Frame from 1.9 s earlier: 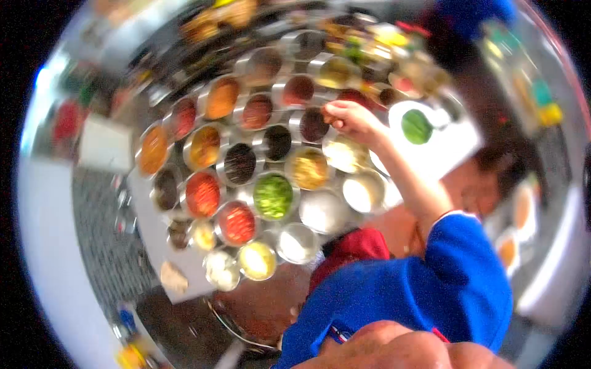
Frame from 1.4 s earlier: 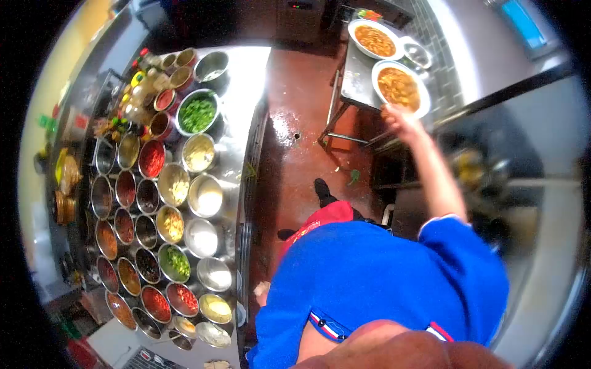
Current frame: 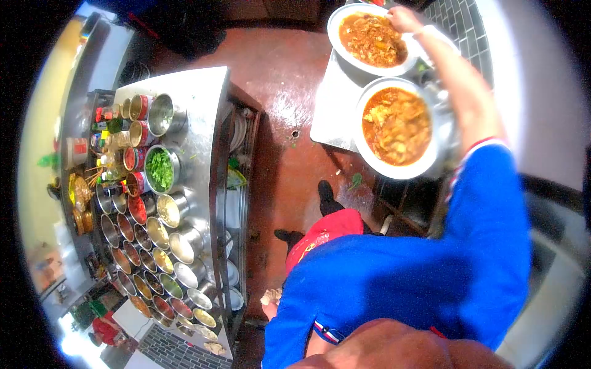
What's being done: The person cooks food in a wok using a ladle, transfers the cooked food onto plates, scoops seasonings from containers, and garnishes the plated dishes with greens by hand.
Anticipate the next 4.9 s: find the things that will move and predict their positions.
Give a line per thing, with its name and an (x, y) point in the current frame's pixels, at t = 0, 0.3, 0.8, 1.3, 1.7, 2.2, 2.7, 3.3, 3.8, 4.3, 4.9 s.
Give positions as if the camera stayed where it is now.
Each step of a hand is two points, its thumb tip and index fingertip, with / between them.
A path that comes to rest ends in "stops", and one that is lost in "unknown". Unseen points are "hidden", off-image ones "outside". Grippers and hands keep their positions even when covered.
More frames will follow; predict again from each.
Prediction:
crumpled brownish cloth: (272, 297) (266, 295) (262, 289) (266, 289) (260, 285) (262, 298) (265, 298) hidden hidden (257, 293) (248, 282)
left hand: (275, 295)/(271, 291) (269, 295)/(265, 290) (262, 289)/(258, 283) (268, 291)/(264, 284) (261, 285)/(256, 279) (262, 298)/(258, 291) (257, 298)/(259, 295) (281, 305)/(287, 301) (271, 303)/(276, 299) (255, 292)/(257, 288) (252, 283)/(252, 277)
right hand: (386, 18)/(388, 22) (391, 23)/(392, 27) (394, 21)/(391, 19) (423, 85)/(417, 81) (427, 111)/(426, 107) (393, 129)/(395, 116) (123, 252)/(123, 247) (133, 249)/(134, 248) (117, 264)/(118, 263) (340, 162)/(343, 148) (429, 120)/(430, 116)

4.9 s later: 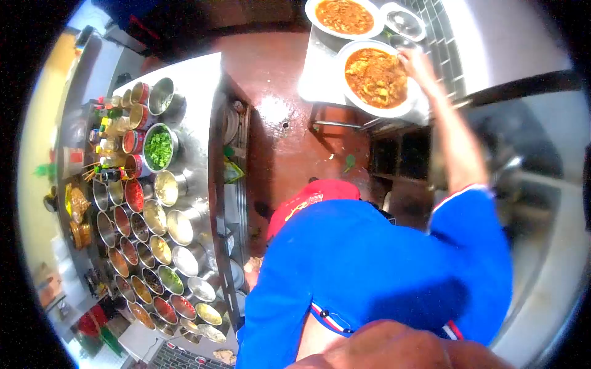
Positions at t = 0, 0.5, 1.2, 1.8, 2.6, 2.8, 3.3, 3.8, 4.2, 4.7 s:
crumpled brownish cloth: (253, 266) (267, 277) hidden hidden hidden hidden (249, 251) hidden hidden hidden
pinch of chopped green herbs: hidden hidden hidden hidden hidden hidden hidden hidden (166, 141) (172, 131)
pinch of minced garlic: hidden hidden hidden (168, 187) (348, 15) (348, 15) (348, 15) hidden hidden hidden
left hand: (257, 265)/(256, 260) (268, 274)/(265, 269) (258, 273)/(258, 271) (235, 256)/(235, 253) (242, 230)/(240, 225) (244, 230)/(243, 225) (250, 249)/(246, 245) (269, 267)/(268, 263) (263, 267)/(263, 264) (248, 255)/(249, 254)
right hand: (399, 56)/(400, 55) (374, 50)/(375, 45) (166, 196)/(161, 188) (154, 192)/(155, 188) outside outside (228, 55)/(220, 51) (164, 150)/(164, 151) (155, 146)/(152, 143) (159, 130)/(160, 127)

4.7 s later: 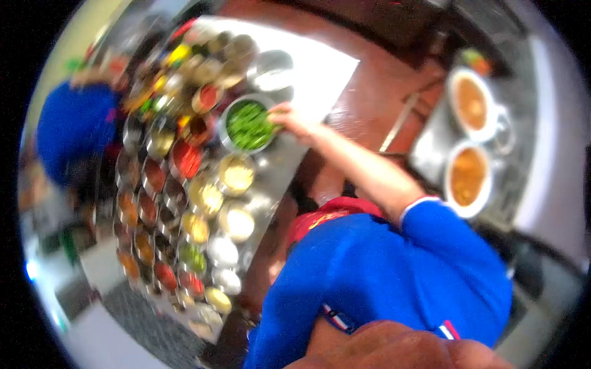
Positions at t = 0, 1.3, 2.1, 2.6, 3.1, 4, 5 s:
long steel ladle with wooden handle: hidden hidden (423, 344) (423, 344) (423, 344) (423, 344) (235, 352)
crumpled brownish cloth: hidden (288, 224) (297, 222) (318, 249) (345, 297) (302, 328) (264, 334)
pinch of chopped green herbs: (272, 118) (475, 112) stops
left hand: (283, 263)/(283, 261) (299, 221)/(296, 223) (307, 230)/(300, 223) (324, 258)/(319, 250) (354, 295)/(355, 291) (310, 328)/(306, 326) (263, 333)/(263, 332)
right hand: (270, 119)/(268, 113) (510, 152)/(508, 155) (399, 309)/(400, 307) (375, 349)/(375, 347) (388, 367)/(390, 366) (411, 358)/(414, 355) (258, 356)/(252, 346)

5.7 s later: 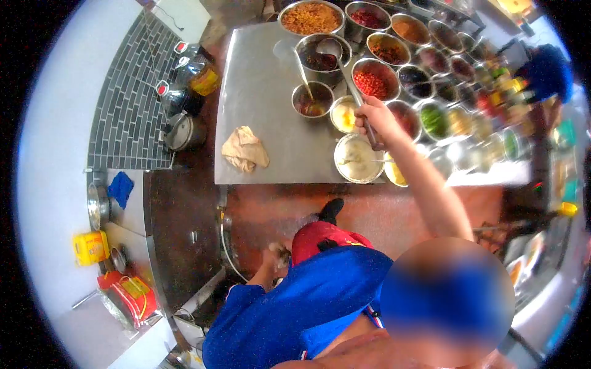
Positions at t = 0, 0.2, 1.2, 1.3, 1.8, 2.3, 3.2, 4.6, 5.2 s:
long steel ladle with wooden handle: (350, 85) (356, 82) (477, 325) (467, 349) outside outside (479, 245) (492, 172) outside
crumpled brownish cloth: (280, 257) (278, 251) hidden hidden (352, 229) (333, 226) (297, 220) (278, 212) (332, 220)
left hand: (279, 243)/(285, 243) (280, 241)/(285, 240) (317, 220)/(315, 219) (330, 222)/(326, 220) (357, 235)/(355, 232) (348, 235)/(346, 232) (305, 215)/(304, 215) (291, 213)/(291, 213) (338, 225)/(338, 221)
right hand: (359, 110)/(356, 103) (371, 103)/(368, 102) (446, 346)/(456, 327) (435, 365)/(446, 352) outside outside (451, 288)/(458, 268) (470, 199)/(465, 189) outside

